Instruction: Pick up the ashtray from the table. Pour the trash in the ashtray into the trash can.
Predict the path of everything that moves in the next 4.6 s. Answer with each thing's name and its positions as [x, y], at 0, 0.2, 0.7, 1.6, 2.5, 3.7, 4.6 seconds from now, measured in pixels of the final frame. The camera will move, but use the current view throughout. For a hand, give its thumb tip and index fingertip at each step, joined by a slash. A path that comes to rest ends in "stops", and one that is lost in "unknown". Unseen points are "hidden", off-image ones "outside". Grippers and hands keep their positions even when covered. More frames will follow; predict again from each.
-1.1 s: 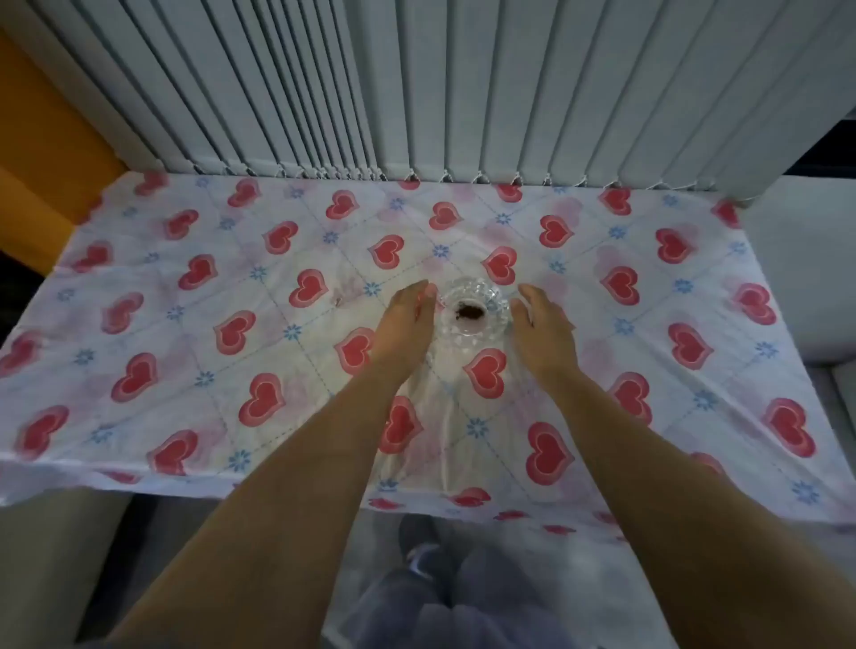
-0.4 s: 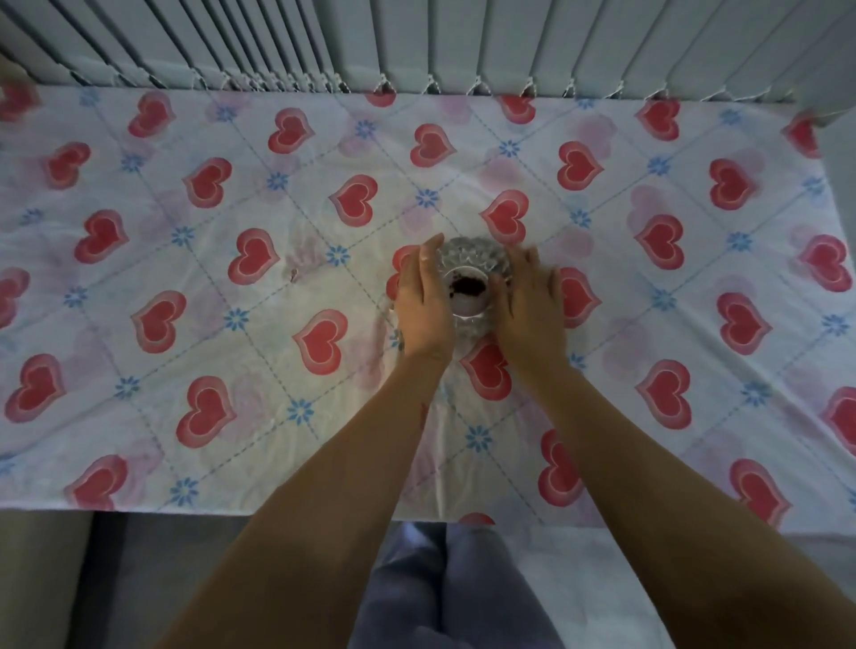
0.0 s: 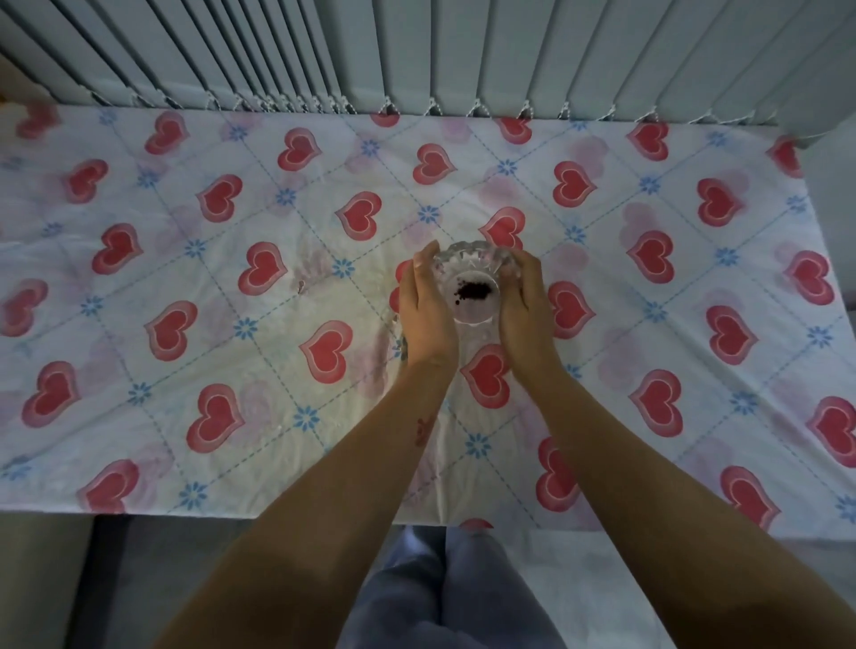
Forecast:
clear glass ashtray: [473, 284] [470, 287] [418, 345] outside outside outside [236, 638]
left hand: [417, 262]/[435, 244] [409, 265]/[428, 240] [320, 320]/[351, 282] outside outside outside outside
right hand: [505, 264]/[497, 254] [513, 256]/[498, 249] [468, 296]/[449, 285] outside outside outside [212, 643]/[199, 641]

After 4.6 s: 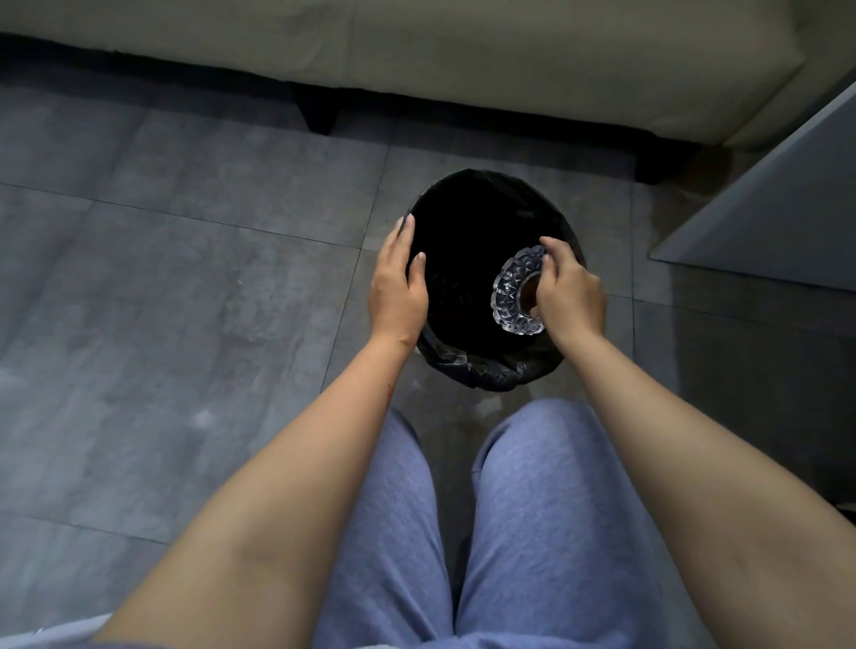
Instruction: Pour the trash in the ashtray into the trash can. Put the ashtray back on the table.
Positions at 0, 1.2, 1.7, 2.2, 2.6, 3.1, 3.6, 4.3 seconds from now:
clear glass ashtray: [527, 290] [510, 284] [513, 285] [505, 271] [494, 279] [622, 132] hidden hidden
left hand: [418, 253]/[407, 216] [413, 261]/[398, 226] [397, 280]/[375, 249] [441, 243]/[431, 223] [451, 240]/[469, 233] [534, 25]/[559, 38] unknown
right hand: [548, 256]/[540, 240] [540, 252]/[524, 236] [549, 260]/[541, 256] [547, 245]/[533, 242] [537, 255]/[522, 241] [728, 85]/[676, 66] unknown

